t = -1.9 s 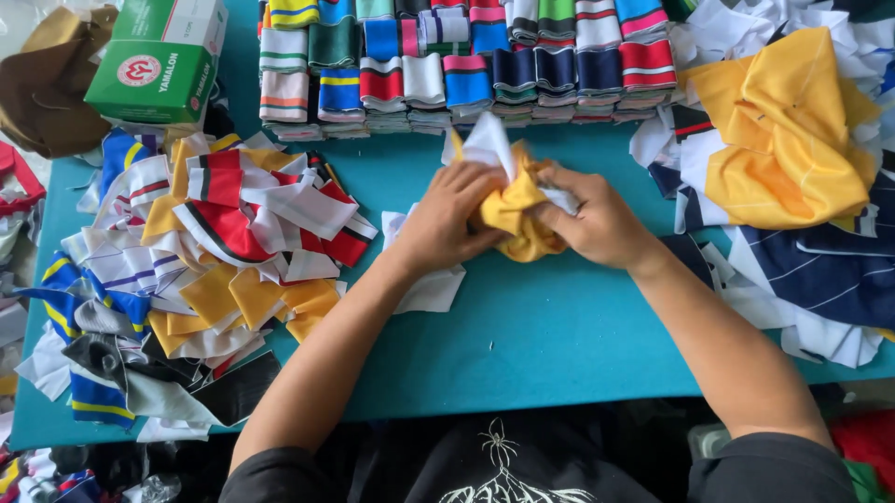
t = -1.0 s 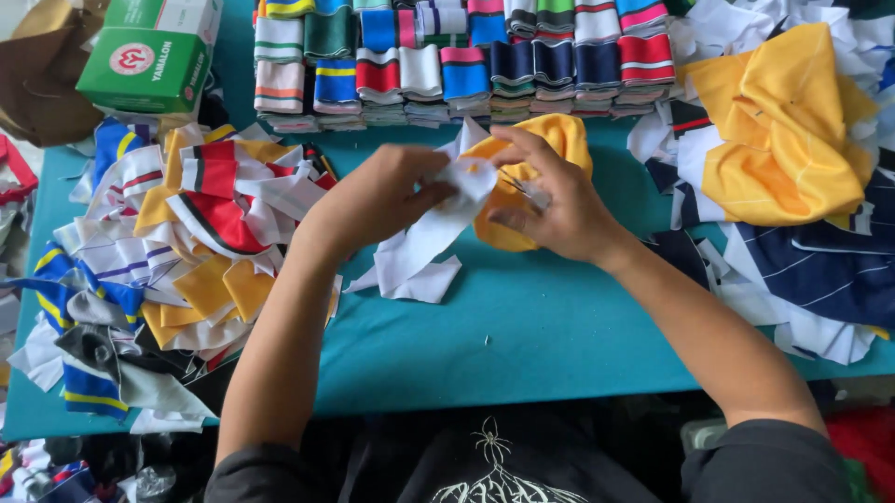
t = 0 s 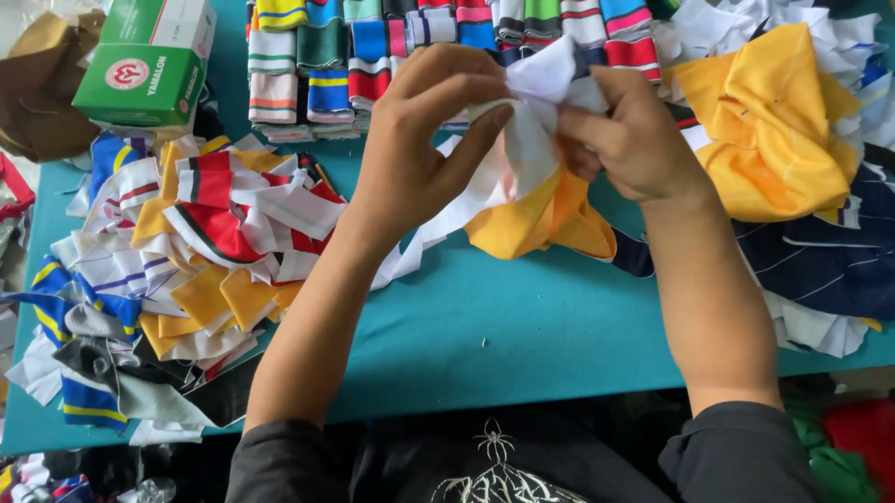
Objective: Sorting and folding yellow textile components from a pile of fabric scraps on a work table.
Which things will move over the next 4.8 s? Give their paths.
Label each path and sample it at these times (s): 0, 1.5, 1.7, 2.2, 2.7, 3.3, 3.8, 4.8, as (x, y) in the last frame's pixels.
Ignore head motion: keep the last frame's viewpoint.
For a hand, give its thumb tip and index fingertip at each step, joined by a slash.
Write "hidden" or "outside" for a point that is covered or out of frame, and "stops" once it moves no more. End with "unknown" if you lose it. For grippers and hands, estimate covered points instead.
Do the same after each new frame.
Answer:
long white fabric strip: (520, 133) (557, 54) (543, 87) (582, 100) (596, 77) (502, 150) (503, 139) (500, 172)
white-handled thread snips: (587, 92) hidden hidden hidden hidden (557, 147) (573, 92) (547, 132)
left hand: (505, 106)/(508, 95) (441, 106)/(453, 103) (486, 109)/(510, 90) (543, 207)/(561, 148) (496, 145)/(498, 125) (523, 136)/(499, 109) (510, 150)/(513, 120) (477, 206)/(474, 184)
right hand: (547, 107)/(570, 132) (713, 1)/(723, 12) (593, 62)/(607, 77) (618, 41)/(633, 66) outside (538, 115)/(516, 150) (519, 117)/(532, 127) (534, 143)/(515, 142)

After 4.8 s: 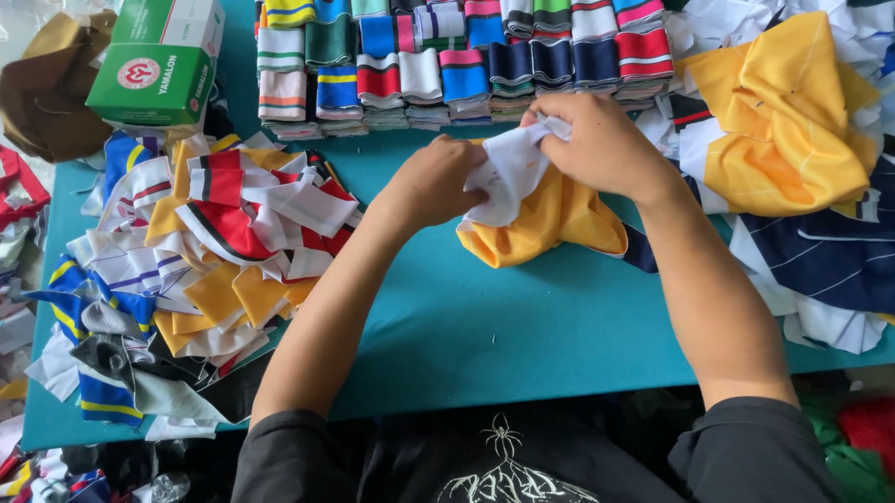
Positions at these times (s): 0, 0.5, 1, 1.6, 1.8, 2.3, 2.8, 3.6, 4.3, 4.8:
yellow fabric piece with white backing: (545, 219) (545, 219) (545, 219) (536, 179) (496, 172) (460, 143) (505, 156) (528, 179) (493, 177) (509, 169)
long white fabric strip: (509, 168) (510, 146) (738, 27) stops
white-handled thread snips: (557, 127) (557, 122) (580, 120) (604, 117) (652, 78) (661, 98) (765, 82) (666, 95) (582, 146) (594, 137)
left hand: (485, 202)/(481, 180) (491, 112)/(491, 119) (508, 184)/(493, 176) (449, 84)/(454, 115) (417, 60)/(422, 69) (313, 19)/(307, 25) (287, 25)/(280, 32) (505, 204)/(496, 195) (522, 233)/(496, 217) (476, 200)/(443, 145)
right hand: (543, 138)/(523, 137) (530, 137)/(512, 120) (732, 23)/outside (587, 138)/(587, 124) (608, 100)/(611, 88) (614, 129)/(649, 132) (699, 135)/(718, 104) (641, 126)/(668, 128) (581, 173)/(585, 170) (592, 176)/(600, 149)

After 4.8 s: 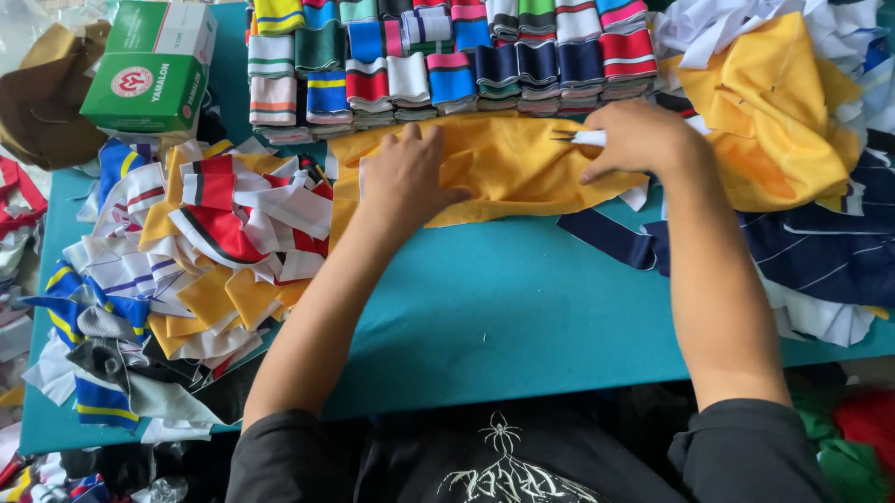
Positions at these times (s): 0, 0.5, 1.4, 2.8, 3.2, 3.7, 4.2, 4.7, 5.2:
yellow fabric piece with white backing: (496, 168) (598, 141) (520, 172) (501, 157) (492, 164) (510, 174) (504, 169) (494, 163) (493, 161)
white-handled thread snips: (586, 137) (728, 22) (607, 152) (629, 125) (585, 148) (627, 134) (555, 174) (536, 153) (541, 159)
left hand: (470, 201)/(436, 147) (506, 141)/(508, 154) (467, 204)/(428, 222) (402, 147)/(382, 102) (440, 170)/(431, 121) (450, 173)/(458, 126) (466, 185)/(490, 145) (466, 146)/(450, 89) (452, 135)/(462, 111)
right hand: (584, 176)/(592, 148) (662, 38)/(685, 36) (591, 187)/(599, 146) (589, 126)/(607, 112) (561, 167)/(576, 135) (606, 118)/(607, 110) (546, 177)/(543, 164) (529, 158)/(525, 136) (533, 156)/(521, 143)

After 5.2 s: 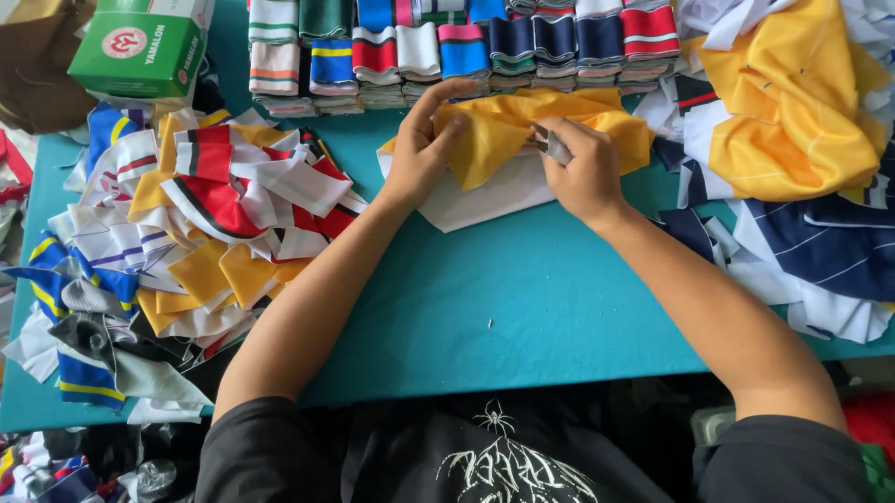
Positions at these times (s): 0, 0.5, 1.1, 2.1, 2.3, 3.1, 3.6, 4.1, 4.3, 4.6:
yellow fabric piece with white backing: (506, 142) (511, 130) (516, 138) (521, 133) stops
white-handled thread snips: (554, 145) (562, 147) (587, 130) (526, 193) stops
left hand: (462, 114)/(474, 89) (439, 110)/(461, 95) (502, 152)/(499, 94) (495, 150)/(481, 83) (500, 156)/(488, 88) (501, 157)/(484, 87) (501, 156)/(482, 82) (506, 164)/(494, 88) stops
right hand: (546, 141)/(533, 127) (547, 129)/(541, 124) (560, 116)/(558, 111) (525, 168)/(503, 192) (524, 165)/(504, 197) (523, 165)/(509, 190) stops

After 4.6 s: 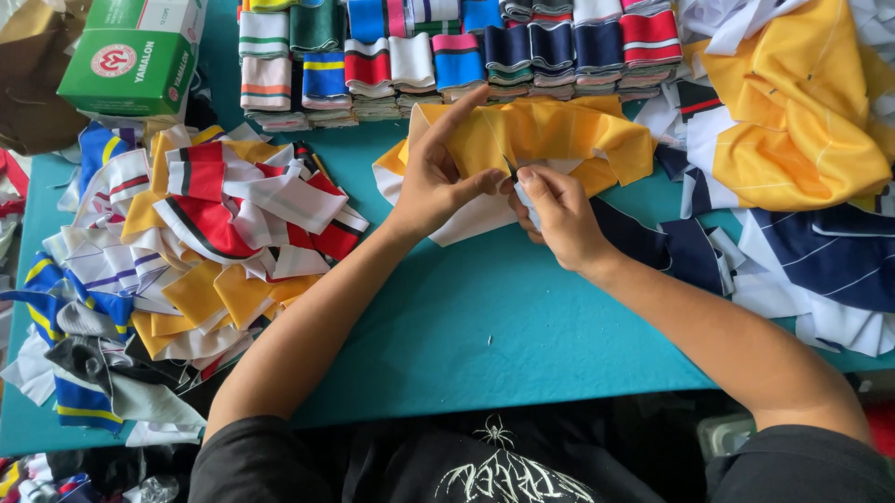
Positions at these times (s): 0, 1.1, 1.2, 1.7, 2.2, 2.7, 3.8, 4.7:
left hand: (502, 171)/(485, 92) (512, 179)/(496, 99) (512, 178)/(495, 99) (520, 191)/(507, 97) (525, 204)/(516, 107) (526, 208)/(515, 106) (507, 166)/(498, 107) (520, 186)/(506, 106)
right hand: (522, 174)/(513, 202) (524, 174)/(523, 205) (524, 173)/(524, 204) (533, 168)/(524, 205) (533, 169)/(530, 206) (534, 166)/(534, 206) (530, 169)/(529, 214) (532, 167)/(528, 214)

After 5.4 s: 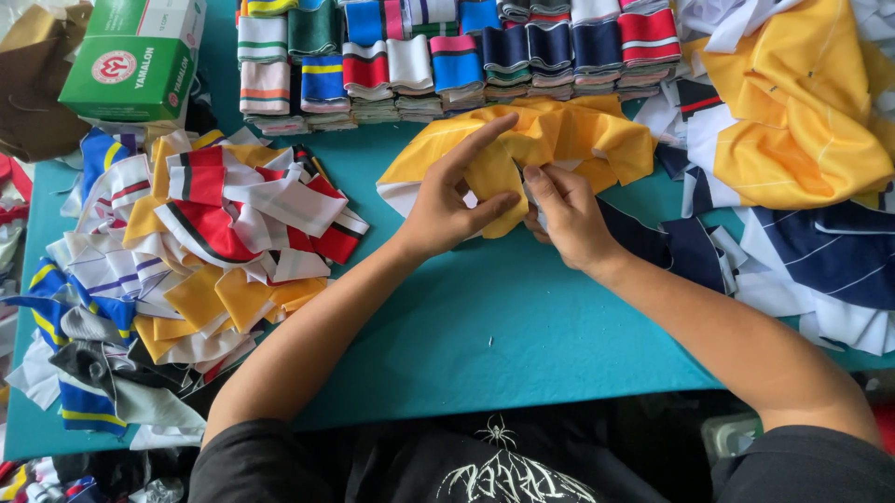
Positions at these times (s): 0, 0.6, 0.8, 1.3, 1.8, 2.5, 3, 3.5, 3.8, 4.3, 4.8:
yellow fabric piece with white backing: (524, 144) (522, 147) (523, 143) (499, 134) (524, 137) (535, 141) stops
white-handled thread snips: (530, 190) (536, 196) (527, 188) (578, 133) (661, 73) (524, 198) (525, 197) stops
left hand: (522, 195)/(511, 108) (523, 194)/(516, 114) (491, 157)/(497, 108) (444, 126)/(430, 66) (450, 141)/(454, 86) (487, 169)/(466, 98) (507, 189)/(482, 110) (508, 188)/(479, 108) (515, 193)/(491, 110) (516, 197)/(494, 111) (520, 205)/(501, 114)
right hand: (530, 167)/(535, 212) (529, 164)/(541, 210) (529, 161)/(531, 211) (563, 150)/(580, 102) (662, 100)/(662, 63) (522, 167)/(508, 204) (520, 175)/(528, 215) (520, 168)/(532, 206) (517, 162)/(531, 200) stops

